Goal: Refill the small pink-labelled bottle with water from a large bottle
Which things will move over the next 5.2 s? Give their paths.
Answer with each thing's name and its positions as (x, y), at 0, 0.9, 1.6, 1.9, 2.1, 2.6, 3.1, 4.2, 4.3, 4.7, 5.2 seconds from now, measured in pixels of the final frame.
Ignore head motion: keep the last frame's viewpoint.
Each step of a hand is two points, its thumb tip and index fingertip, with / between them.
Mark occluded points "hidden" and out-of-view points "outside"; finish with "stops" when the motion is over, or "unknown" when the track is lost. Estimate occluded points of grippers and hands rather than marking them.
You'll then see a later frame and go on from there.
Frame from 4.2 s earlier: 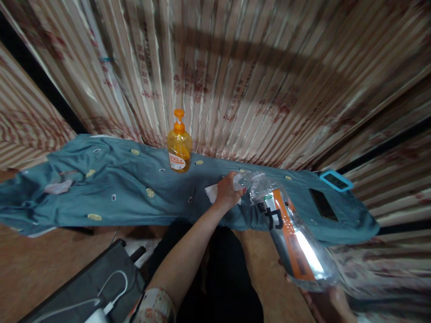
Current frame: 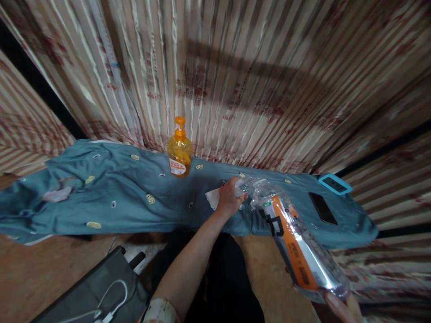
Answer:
large clear bottle with orange and silver label: (295, 240) (296, 240) (291, 239) (292, 240) (294, 240) (291, 237) (291, 237) (291, 237) (291, 237) (289, 236) (286, 234)
right hand: (326, 283)/(317, 262) (326, 287)/(319, 262) (316, 281)/(307, 258) (321, 284)/(309, 262) (325, 283)/(313, 259) (322, 277)/(306, 253) (319, 280)/(314, 255) (318, 285)/(313, 257) (316, 284)/(311, 258) (316, 283)/(308, 259) (317, 282)/(313, 255)

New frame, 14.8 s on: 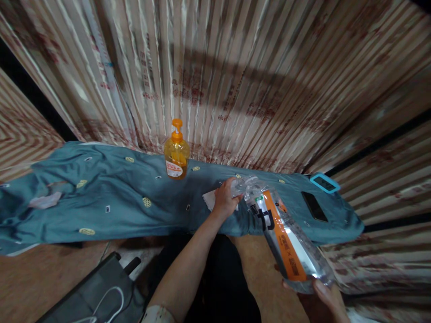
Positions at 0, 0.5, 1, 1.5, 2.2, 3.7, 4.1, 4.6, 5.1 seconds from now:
right hand: (312, 276)/(300, 259) (313, 273)/(302, 253) (310, 273)/(300, 257) (311, 273)/(301, 259) (314, 273)/(305, 248) (315, 273)/(303, 244) (313, 270)/(303, 245) (313, 272)/(300, 250) (314, 271)/(304, 246)

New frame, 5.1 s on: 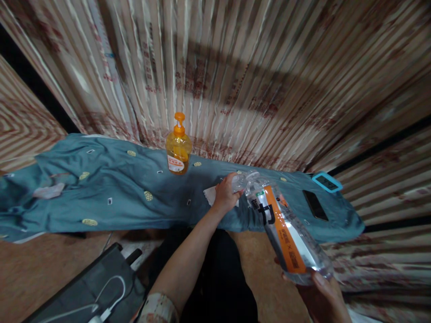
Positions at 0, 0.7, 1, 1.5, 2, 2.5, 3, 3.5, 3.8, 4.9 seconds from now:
large clear bottle with orange and silver label: (284, 229) (285, 229) (285, 229) (285, 228) (285, 228) (285, 228) (285, 229) (285, 227) (284, 228) (275, 226)
right hand: (312, 267)/(303, 243) (312, 268)/(303, 247) (313, 269)/(304, 243) (313, 268)/(304, 249) (312, 266)/(302, 242) (311, 267)/(302, 244) (311, 266)/(302, 249) (311, 267)/(302, 243) (310, 266)/(300, 241) (304, 258)/(287, 236)

